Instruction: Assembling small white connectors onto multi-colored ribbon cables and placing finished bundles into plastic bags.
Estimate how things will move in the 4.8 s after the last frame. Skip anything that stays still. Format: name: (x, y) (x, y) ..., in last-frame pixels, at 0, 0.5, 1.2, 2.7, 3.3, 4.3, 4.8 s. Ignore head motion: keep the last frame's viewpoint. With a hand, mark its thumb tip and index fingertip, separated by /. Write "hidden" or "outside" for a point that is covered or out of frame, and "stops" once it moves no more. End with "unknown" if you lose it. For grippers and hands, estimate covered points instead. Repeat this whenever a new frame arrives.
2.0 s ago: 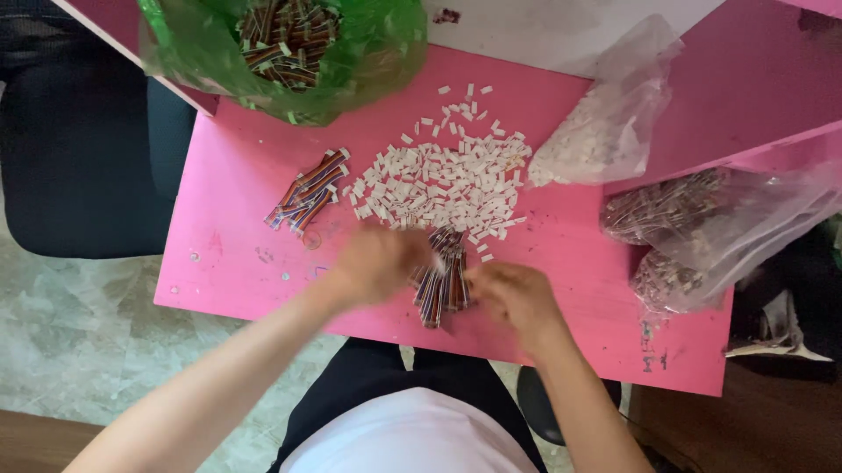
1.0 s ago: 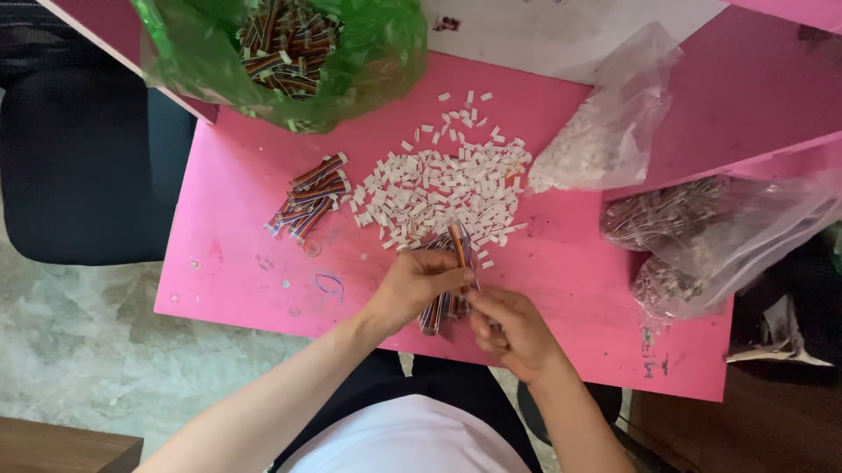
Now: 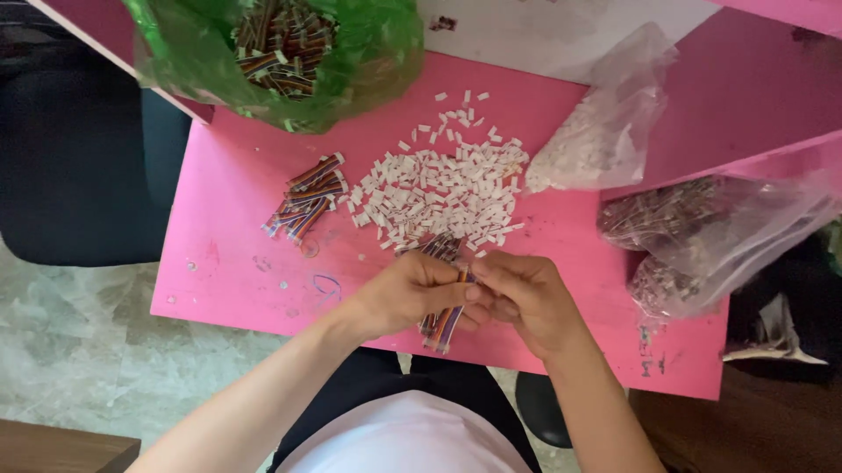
multicolored ribbon cable: (453, 313) (443, 304) (433, 308) (423, 328) (431, 318) (435, 292) (425, 291)
small white connector: hidden hidden (466, 273) (474, 311) (470, 309) (464, 293) (454, 294)
handful of white connectors: hidden hidden (484, 305) (507, 336) hidden (504, 303) (495, 302)
left hand: (470, 293)/(483, 302) (473, 291)/(482, 301) (453, 285)/(467, 289) (452, 320)/(455, 329) (454, 319)/(454, 330) (439, 303)/(436, 315) (436, 305)/(428, 309)
right hand: (485, 267)/(479, 287) (490, 268)/(472, 269) (483, 286)/(469, 264) (492, 312)/(475, 303) (487, 310)/(471, 300) (467, 300)/(464, 290) (460, 304)/(455, 290)

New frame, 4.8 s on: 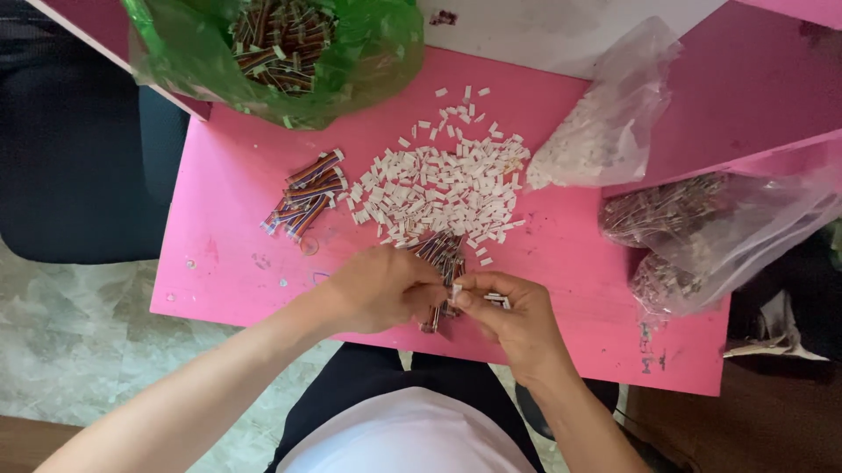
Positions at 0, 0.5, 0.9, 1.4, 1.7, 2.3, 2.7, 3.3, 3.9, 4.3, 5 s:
multicolored ribbon cable: (428, 289) (317, 192) (309, 196) stops
multicolored ribbon cable: hidden hidden (473, 286) (469, 260) (461, 281) (447, 310) (441, 319) (435, 325) (426, 319) (424, 317) (436, 300)
small white connector: hidden hidden hidden hidden hidden hidden (484, 298) (487, 305) (480, 311) (481, 309) (466, 299)
handful of white connectors: (497, 300) hidden hidden hidden hidden (504, 304) (505, 310) (515, 324) (515, 330) (516, 330) (503, 309)
left hand: (438, 303)/(430, 307) (336, 196)/(350, 192) (413, 258)/(414, 252) (480, 287)/(483, 293) (452, 243)/(478, 247) (471, 278)/(481, 292) (466, 305)/(479, 315) (461, 320)/(465, 329) (457, 316)/(457, 330) (457, 311)/(459, 326) (449, 307)/(444, 319)
right hand: (462, 301)/(458, 288) (484, 279)/(488, 288) (483, 305)/(490, 311) (483, 299)/(473, 311) (467, 315)/(455, 318) (499, 269)/(478, 256) (503, 279)/(487, 277) (502, 302)/(485, 288) (500, 310)/(482, 294) (501, 306)/(484, 291) (469, 310)/(466, 296)

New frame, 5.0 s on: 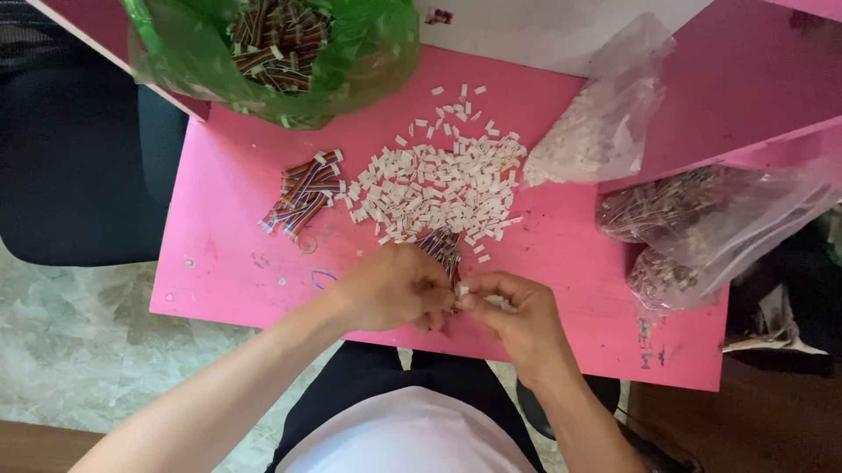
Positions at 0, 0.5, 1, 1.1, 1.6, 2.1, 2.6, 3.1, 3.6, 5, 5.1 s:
multicolored ribbon cable: (432, 292) (433, 285) (427, 286) (428, 290) (427, 282) (334, 189) stops
multicolored ribbon cable: hidden hidden hidden hidden hidden (459, 284) (468, 283) (472, 265) (456, 277) (426, 330) (427, 330)
small white connector: (462, 290) (466, 288) (455, 285) (461, 290) (454, 286) (353, 161) stops
handful of white connectors: (500, 302) (505, 299) (488, 301) hidden hidden hidden hidden hidden hidden (500, 324) (499, 324)
left hand: (446, 300)/(441, 312) (450, 292)/(445, 309) (447, 296)/(441, 300) (450, 300)/(445, 316) (435, 290)/(427, 290) (400, 255)/(399, 249) (462, 292)/(458, 307) (470, 284)/(478, 279) (453, 250)/(473, 254) (446, 317)/(454, 328) (447, 320)/(455, 330)
right hand: (466, 304)/(464, 291) (467, 300)/(462, 286) (459, 301)/(457, 288) (468, 298)/(462, 288) (468, 288)/(461, 282) (428, 323)/(454, 324) (481, 302)/(484, 318) (476, 297)/(469, 301) (467, 315)/(461, 313) (484, 292)/(469, 293) (478, 289)/(457, 292)

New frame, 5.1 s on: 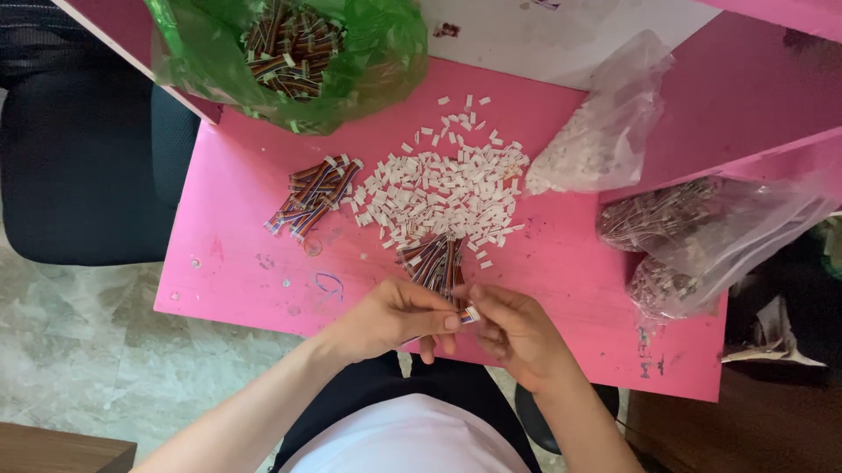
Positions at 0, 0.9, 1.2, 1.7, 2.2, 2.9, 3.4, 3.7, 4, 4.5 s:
multicolored ribbon cable: (429, 331) (422, 315) (424, 315) (434, 306) (433, 304) (432, 297) (431, 302) (429, 302) (443, 288) (443, 290)
small white connector: (471, 313) (468, 308) (468, 309) (469, 306) (464, 305) (460, 295) (456, 306) (455, 303) (463, 290) (459, 292)
handful of white connectors: (500, 327) (496, 330) (497, 332) (502, 309) (499, 309) (488, 306) (487, 314) (486, 313) hidden hidden
left hand: (449, 320)/(457, 331) (444, 311)/(443, 324) (446, 313)/(444, 324) (455, 312)/(450, 323) (445, 312)/(452, 319) (444, 307)/(445, 314) (436, 308)/(439, 307) (440, 307)/(442, 307) (436, 299)/(438, 289) (438, 306)/(446, 296)
right hand: (479, 292)/(459, 295) (484, 311)/(465, 297) (484, 313)/(465, 298) (473, 314)/(464, 301) (472, 312)/(466, 298) (462, 306)/(458, 294) (455, 312)/(451, 298) (462, 309)/(455, 297) (470, 299)/(463, 288) (464, 298)/(456, 287)

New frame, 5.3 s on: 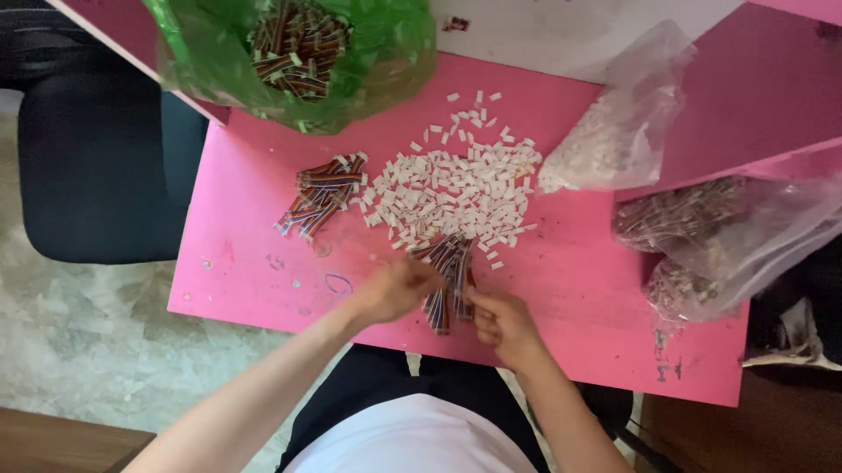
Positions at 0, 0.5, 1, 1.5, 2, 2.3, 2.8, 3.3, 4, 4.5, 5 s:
multicolored ribbon cable: (462, 272) (474, 251) (462, 319) (442, 298) (451, 314) (447, 311) (446, 314) (428, 309) (443, 290) (446, 293) (438, 289)
small white connector: hidden hidden hidden (472, 273) (494, 305) (486, 303) (488, 306) (483, 292) (473, 289) (473, 290) (465, 287)
left hand: (435, 281)/(433, 286) (469, 278)/(475, 282) (481, 292)/(489, 303) (460, 282)/(474, 289) (475, 316)/(482, 329) (469, 311)/(475, 326) (469, 313)/(473, 326) (459, 299)/(464, 314) (456, 295)/(455, 306) (451, 296)/(454, 311) (450, 290)/(448, 302)
right hand: (473, 291)/(469, 301) (472, 295)/(471, 311) (498, 268)/(482, 276) (502, 273)/(484, 259) (493, 293)/(477, 278) (497, 290)/(476, 277) (492, 295)/(476, 285) (500, 295)/(484, 285) (478, 297)/(473, 284) (483, 295)/(476, 283) (470, 291)/(464, 282)

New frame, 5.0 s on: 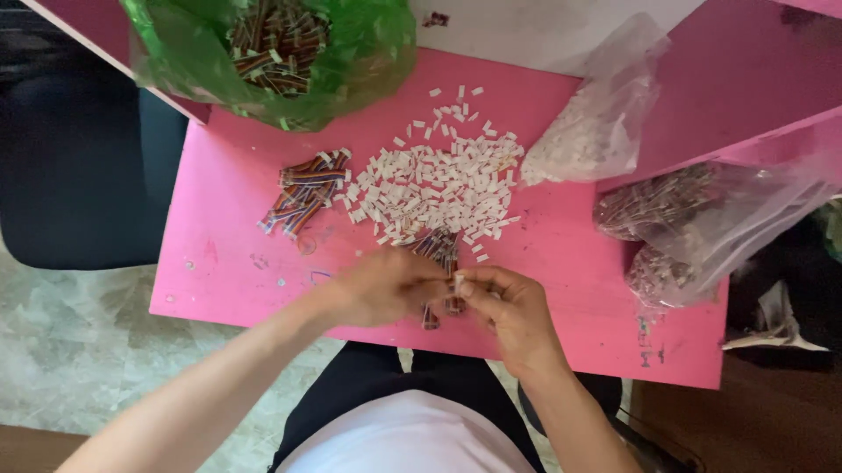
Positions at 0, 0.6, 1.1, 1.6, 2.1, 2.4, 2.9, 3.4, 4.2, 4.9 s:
multicolored ribbon cable: (430, 282) (430, 279) (441, 263) (444, 255) (319, 173) (316, 183) stops
multicolored ribbon cable: hidden hidden hidden hidden (459, 281) (459, 273) (466, 258) (452, 324) (432, 303) (423, 308)
small white connector: (458, 281) (455, 282) (465, 268) (464, 264) hidden hidden hidden hidden hidden hidden
left hand: (443, 284)/(442, 296) (437, 286)/(435, 286) (449, 279)/(450, 264) (446, 272)/(448, 264) (345, 196)/(343, 182) (413, 265)/(413, 265) (472, 282)/(480, 285) (477, 301)/(487, 311) (451, 290)/(459, 300) (448, 302)/(456, 312)
right hand: (463, 286)/(457, 277) (455, 288)/(452, 276) (474, 272)/(467, 267) (469, 270)/(462, 262) (448, 307)/(471, 308) (463, 297)/(464, 310) (469, 303)/(455, 305) (483, 264)/(470, 283) (487, 282)/(466, 266) (482, 289)/(469, 274)

